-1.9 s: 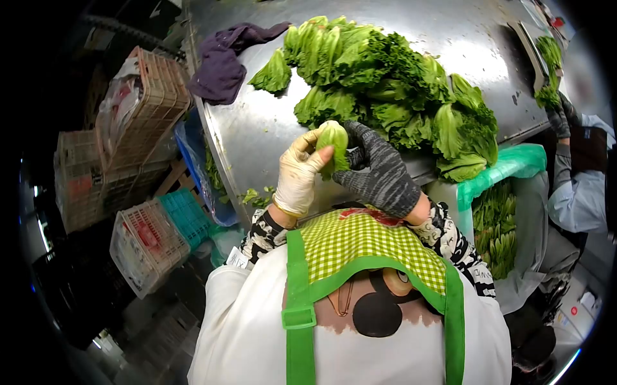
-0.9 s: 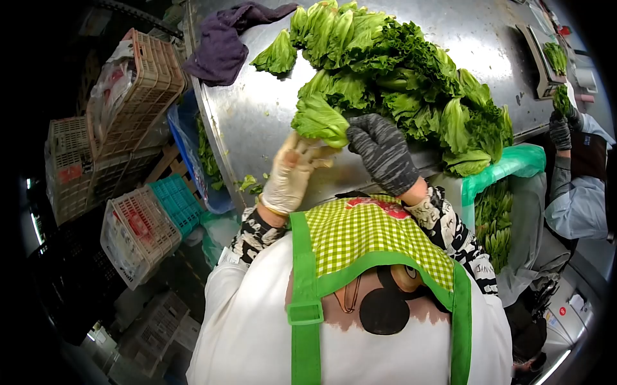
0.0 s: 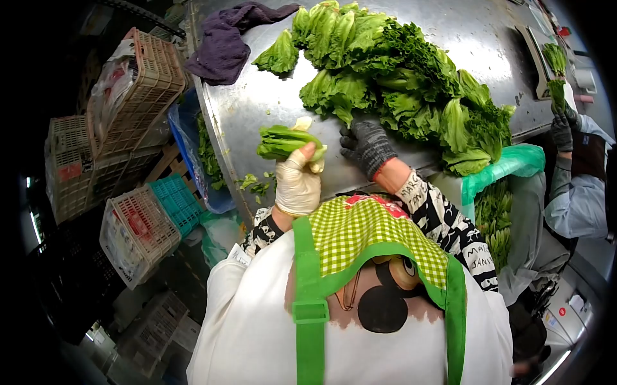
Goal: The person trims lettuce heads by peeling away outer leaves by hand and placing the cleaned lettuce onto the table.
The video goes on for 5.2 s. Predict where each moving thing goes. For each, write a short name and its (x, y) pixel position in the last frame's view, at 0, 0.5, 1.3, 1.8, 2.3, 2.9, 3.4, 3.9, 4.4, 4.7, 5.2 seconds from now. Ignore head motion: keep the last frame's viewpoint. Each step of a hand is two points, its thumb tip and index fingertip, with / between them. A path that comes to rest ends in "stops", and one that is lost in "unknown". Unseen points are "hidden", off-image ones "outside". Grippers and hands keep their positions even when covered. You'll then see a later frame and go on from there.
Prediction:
small bunch of green lettuce: (287, 143) (309, 131) (308, 141) (326, 130) (310, 143) (327, 137) (352, 129) (331, 111) (322, 109) (292, 107) (294, 118)
left hand: (307, 143)/(305, 127) (299, 128)/(319, 121) (331, 138)/(336, 126) (352, 142)/(341, 135) (331, 147)/(314, 128) (330, 132)/(348, 127) (354, 140)/(358, 129) (334, 133)/(337, 116) (336, 133)/(323, 110) (303, 117)/(301, 107) (299, 117)/(299, 111)
right hand: (348, 122)/(344, 127) (338, 148)/(337, 144) (343, 158)/(342, 134) (349, 143)/(350, 130) (349, 142)/(353, 132) (444, 137)/(462, 104) (395, 116)/(385, 85) (366, 145)/(366, 139) (357, 143)/(360, 134) (359, 133)/(360, 128) (357, 124)/(361, 118)

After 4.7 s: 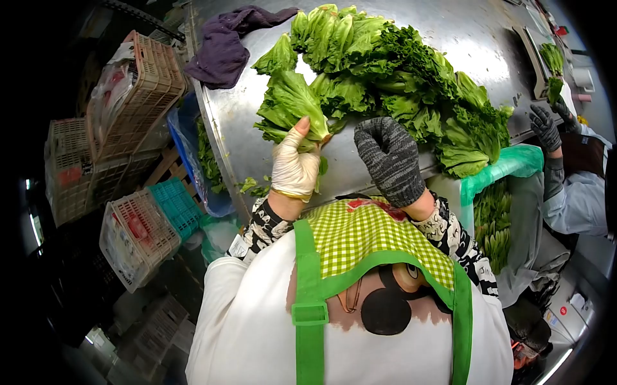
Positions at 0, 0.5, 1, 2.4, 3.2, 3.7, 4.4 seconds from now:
small bunch of green lettuce: (291, 111) (293, 122) (301, 116) (319, 122) (311, 124) (296, 120) (455, 42)
left hand: (302, 120)/(300, 110) (298, 120)/(298, 114) (304, 123)/(305, 113) (321, 127)/(324, 115) (319, 136)/(315, 122) (307, 130)/(309, 114) (398, 104)/(390, 74)
right hand: (358, 136)/(359, 131) (356, 126)/(360, 121) (335, 146)/(339, 125) (353, 140)/(355, 127) (350, 141)/(347, 128) (352, 146)/(352, 138) (446, 92)/(450, 80)

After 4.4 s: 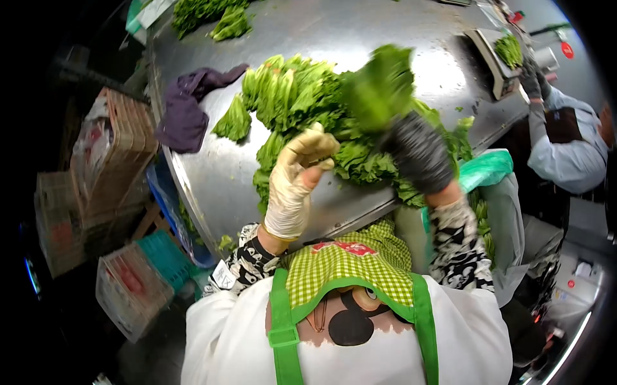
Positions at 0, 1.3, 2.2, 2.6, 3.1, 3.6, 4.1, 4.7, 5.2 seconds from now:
small bunch of green lettuce: (381, 89) (408, 72) hidden hidden hidden hidden hidden hidden hidden
leafy green lettuce bunch: hidden (294, 149) (272, 176) (286, 167) (267, 172) (261, 194) (257, 164) (246, 174) (262, 179)
left hand: (323, 174)/(322, 137) (275, 148)/(265, 144) (216, 191)/(268, 170) (269, 194)/(294, 177) (267, 187)/(280, 178) (289, 200)/(280, 188) (253, 158)/(251, 141) (252, 177)/(254, 175) (275, 192)/(278, 190)
right hand: (381, 139)/(384, 126) (360, 169)/(350, 143) (313, 188)/(307, 188) (306, 189)/(297, 209) (313, 182)/(306, 188) (300, 197)/(298, 193) (299, 225)/(301, 213) (290, 200)/(290, 181) (296, 203)/(294, 197)

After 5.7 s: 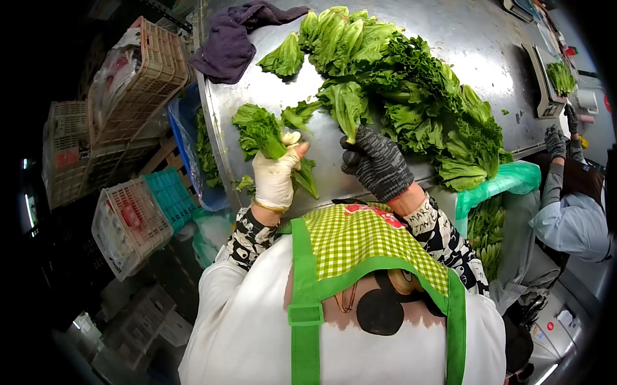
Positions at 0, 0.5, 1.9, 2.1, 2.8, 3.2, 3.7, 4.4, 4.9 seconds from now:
leafy green lettuce bunch: (264, 133) (310, 124) (314, 125) (315, 123) (307, 122) (316, 125) (314, 125) (341, 113) (364, 99)
left hand: (304, 147)/(295, 135) (321, 129)/(325, 120) (329, 132)/(334, 119) (326, 134)/(336, 117) (318, 126)/(325, 118) (322, 124)/(335, 117) (313, 118)/(341, 110) (335, 119)/(354, 116) (358, 113)/(367, 113)
right hand: (356, 136)/(349, 134) (335, 155)/(342, 124) (346, 146)/(351, 121) (354, 145)/(350, 133) (347, 149)/(349, 138) (346, 148)/(350, 130) (351, 148)/(350, 132) (356, 151)/(352, 129) (376, 132)/(369, 126)

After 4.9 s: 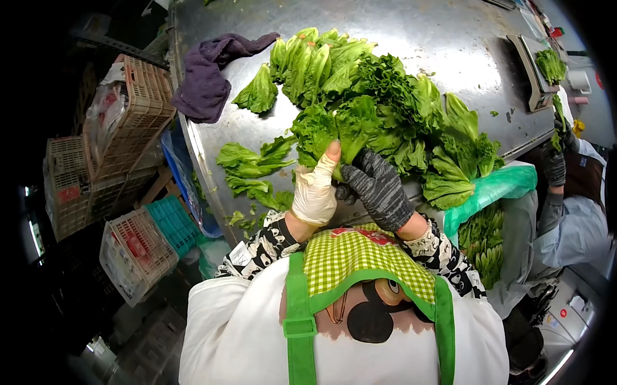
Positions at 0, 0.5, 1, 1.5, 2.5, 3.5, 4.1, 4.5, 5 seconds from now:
leafy green lettuce bunch: (335, 133) (419, 72) (445, 55) (423, 50) stops
loose green lettuce head: hidden hidden (321, 130) (321, 130) (308, 140) (276, 160) (290, 160) stops
left hand: (327, 153)/(340, 147) (341, 142)/(343, 123) (323, 134)/(305, 117) (309, 146)/(308, 141) (295, 188)/(298, 183) (280, 167)/(288, 164) (276, 173)/(307, 156) (287, 172)/(304, 157) (293, 173)/(301, 159)
right hand: (346, 171)/(341, 163) (415, 105)/(413, 101) (470, 67)/(468, 70) (447, 87)/(449, 67) (340, 170)/(337, 159) (331, 175)/(335, 160) (324, 186)/(322, 188) (317, 189)/(318, 172) (341, 158)/(335, 164)

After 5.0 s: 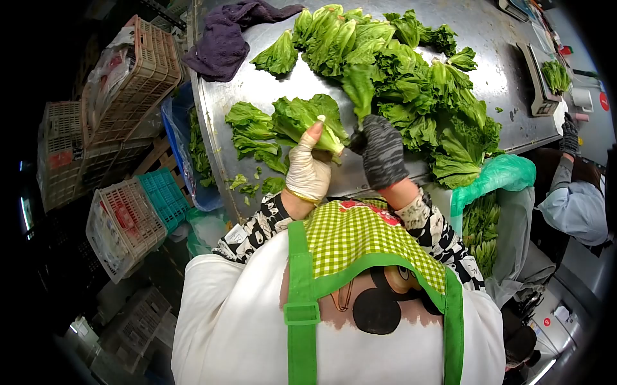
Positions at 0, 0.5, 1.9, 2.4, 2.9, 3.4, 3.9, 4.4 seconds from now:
loose green lettuce head: (308, 122) (309, 112) (310, 116) (309, 125) (248, 84) (267, 44) (316, 148) (306, 118)
small green lettuce head: (277, 55) (277, 55) (277, 55) (277, 55) (277, 55) (285, 46) (317, 111) (326, 94)
left hand: (314, 128)/(321, 118) (313, 135)/(320, 121) (312, 126)/(324, 119) (336, 138)/(337, 133) (273, 87)/(270, 79) (283, 53)/(272, 45) (312, 132)/(316, 118) (319, 113)/(328, 103)
right hand: (363, 120)/(355, 126) (341, 146)/(342, 124) (342, 142)/(344, 126) (349, 134)/(348, 127) (338, 149)/(339, 131) (332, 161)/(329, 141) (349, 144)/(343, 116) (345, 135)/(356, 102)

